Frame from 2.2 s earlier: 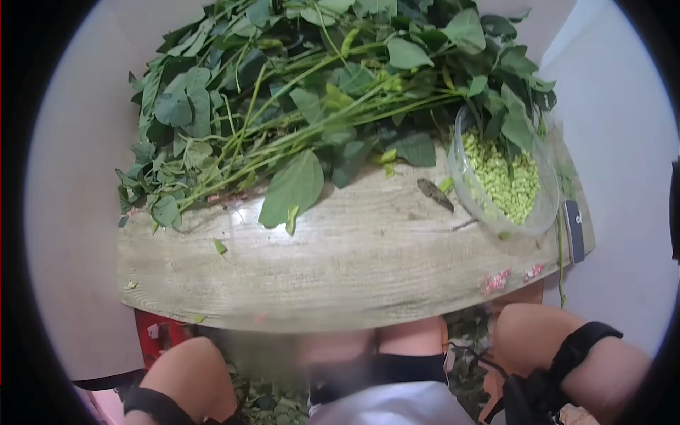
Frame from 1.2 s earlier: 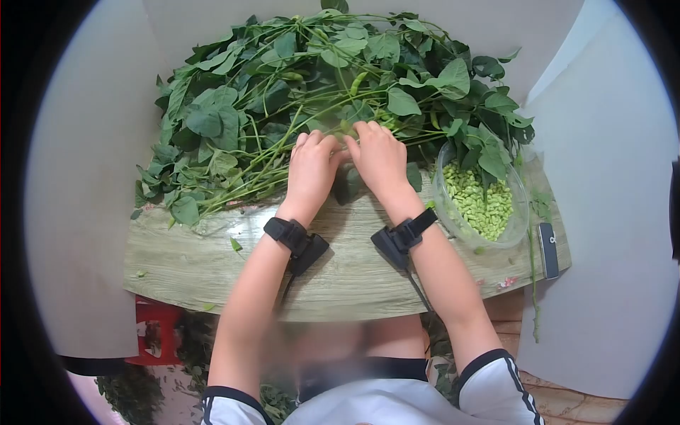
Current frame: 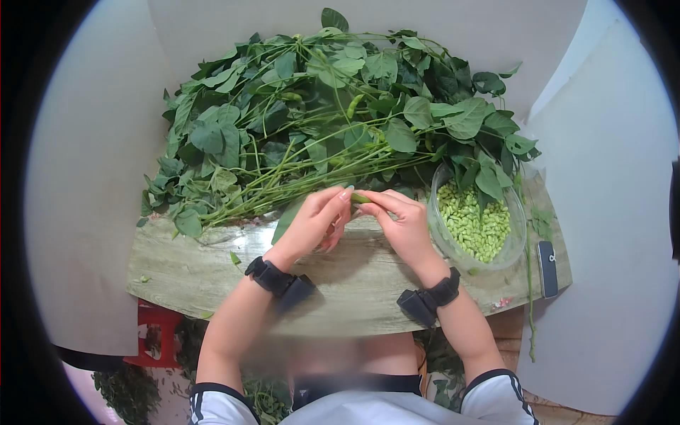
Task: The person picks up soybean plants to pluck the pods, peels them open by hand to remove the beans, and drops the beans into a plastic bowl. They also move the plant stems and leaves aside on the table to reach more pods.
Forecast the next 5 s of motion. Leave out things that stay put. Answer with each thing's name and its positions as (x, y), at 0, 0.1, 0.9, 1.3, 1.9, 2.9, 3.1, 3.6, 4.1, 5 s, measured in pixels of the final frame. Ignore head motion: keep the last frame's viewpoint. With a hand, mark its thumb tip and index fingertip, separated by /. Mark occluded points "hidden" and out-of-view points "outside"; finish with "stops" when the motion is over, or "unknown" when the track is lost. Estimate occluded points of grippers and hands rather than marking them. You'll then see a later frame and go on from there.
green soybean pod: (359, 198) (360, 199) (353, 201) (352, 203) (350, 204) (355, 211) (349, 201) (350, 204) (356, 210) (350, 209)
left hand: (346, 192)/(341, 210) (347, 197)/(344, 216) (347, 199)/(361, 209) (348, 200)/(362, 206) (347, 205)/(360, 212) (352, 210)/(356, 221) (347, 204)/(352, 213) (351, 205)/(350, 214) (356, 215)/(355, 225) (357, 213)/(347, 226)
right hand: (365, 209)/(360, 190) (367, 209)/(361, 189) (365, 216)/(359, 193) (365, 216)/(359, 195) (365, 218)/(358, 200) (367, 213)/(362, 201) (369, 211)/(363, 199) (374, 216)/(364, 203) (371, 210)/(370, 206) (366, 208)/(364, 197)

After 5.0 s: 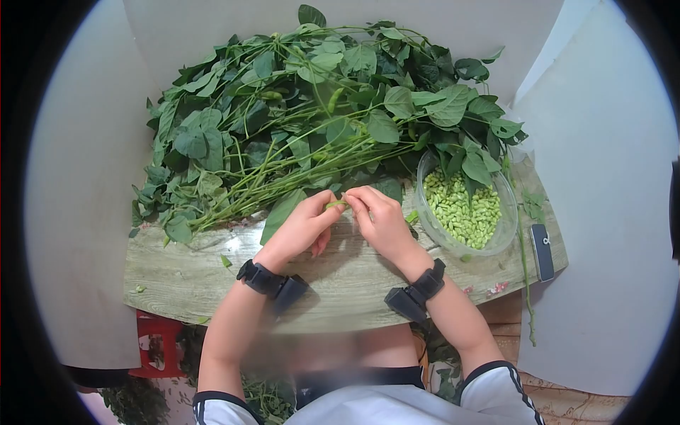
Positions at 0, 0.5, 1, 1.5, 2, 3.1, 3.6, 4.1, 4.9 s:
green soybean pod: (337, 204) (343, 211) (349, 195) (339, 202) (446, 324) hidden hidden hidden hidden
left hand: (343, 207)/(333, 220) (338, 215)/(342, 226) (323, 200)/(327, 207) (322, 276)/(298, 267) (324, 317)/(309, 310) (494, 182)/(453, 186) (417, 147)/(414, 132) (326, 94)/(321, 89) (332, 105)/(319, 100)
right hand: (351, 202)/(348, 190) (351, 201)/(358, 166) (363, 188)/(370, 162) (356, 192)/(360, 170) (458, 302)/(449, 289) (491, 315)/(481, 314) (521, 327)/(521, 316) (510, 401)/(526, 418) (446, 242)/(451, 215)

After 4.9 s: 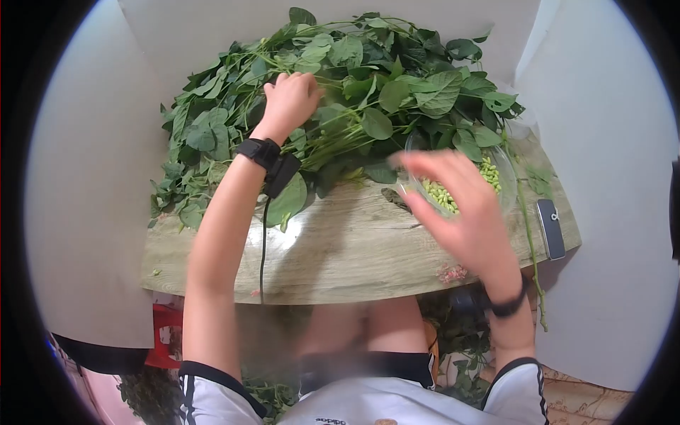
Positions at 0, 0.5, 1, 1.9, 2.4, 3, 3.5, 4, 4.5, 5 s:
leafy soybean plant: (328, 133) (316, 142) (300, 151) (324, 140) stops
left hand: (320, 92)/(309, 90) (317, 92)/(310, 91) (250, 45)/(256, 49) (327, 168)/(337, 192) (330, 175)/(340, 195) (332, 180)/(344, 195) stops
right hand: (410, 196)/(411, 167) (326, 102)/(324, 99) (318, 97)/(323, 98) (345, 184)/(353, 178) (348, 193)/(352, 181) (352, 193)/(355, 185) stops

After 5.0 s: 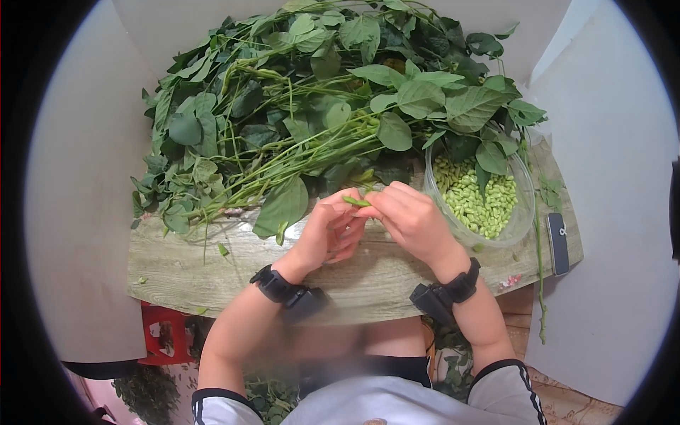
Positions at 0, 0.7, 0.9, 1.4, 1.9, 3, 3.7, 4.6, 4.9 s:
left hand: (346, 197)/(360, 211) (346, 195)/(359, 204) (347, 200)/(356, 211) (347, 200)/(355, 212) (347, 201)/(354, 213) (343, 203)/(352, 210) (353, 184)/(354, 205) (297, 152)/(311, 166) (305, 153)/(316, 177)
right hand: (368, 212)/(372, 203) (368, 211)/(372, 203) (365, 215)/(368, 201) (365, 216)/(369, 199) (367, 214)/(369, 203) (353, 211)/(353, 228) (364, 202)/(365, 201) (335, 245)/(356, 239) (337, 253)/(354, 247)

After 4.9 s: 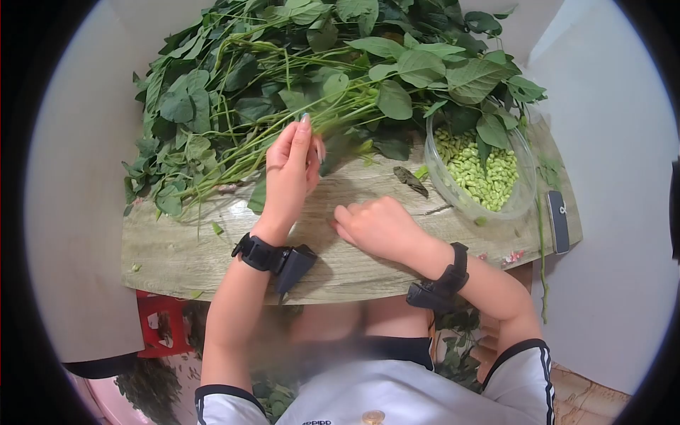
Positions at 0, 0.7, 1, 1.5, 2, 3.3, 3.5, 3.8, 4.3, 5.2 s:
green soybean pod: hidden (380, 159) (380, 158) (375, 156) (366, 155) (325, 200) (321, 214) (303, 132) (355, 167) (363, 159)
left hand: (303, 120)/(314, 145) (356, 162)/(362, 159) (356, 162)/(361, 157) (363, 164)/(375, 172) (348, 148)/(367, 181) (327, 198)/(312, 216) (324, 211)/(308, 224) (290, 129)/(304, 146) (343, 153)/(346, 183) (356, 160)/(352, 190)
right hand: (337, 227)/(353, 220) (508, 127)/(512, 130) (503, 111)/(510, 114) (381, 145)/(373, 152) (368, 144)/(362, 155) (374, 156)/(357, 164) (389, 147)/(372, 160) (377, 188)/(375, 214) (361, 160)/(356, 178) (363, 164)/(369, 168)

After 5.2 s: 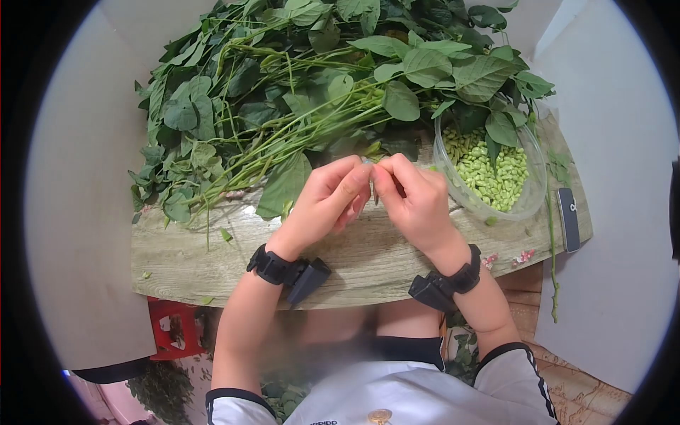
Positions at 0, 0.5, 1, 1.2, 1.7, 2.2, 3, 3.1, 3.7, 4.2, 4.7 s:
green soybean pod: (371, 165) (368, 174) (366, 179) (366, 176) (356, 164) (342, 150) (360, 160) (361, 159) (381, 205) (381, 213) (406, 243)
left hand: (363, 166)/(360, 196) (363, 178)/(371, 192) (358, 182)/(377, 187) (357, 180)/(372, 190) (348, 173)/(355, 187) (339, 158)/(345, 169) (358, 171)/(370, 188) (360, 169)/(370, 188) (379, 211)/(364, 226) (379, 229)/(368, 232) (380, 207)/(374, 221)
right hand: (371, 170)/(377, 173) (371, 167)/(366, 178) (369, 168)/(365, 178) (373, 165)/(366, 177) (400, 141)/(392, 165) (360, 256)/(344, 255) (368, 169)/(362, 151) (369, 166)/(365, 149) (562, 192)/(545, 174) (348, 300)/(348, 299) (377, 332)/(368, 334)

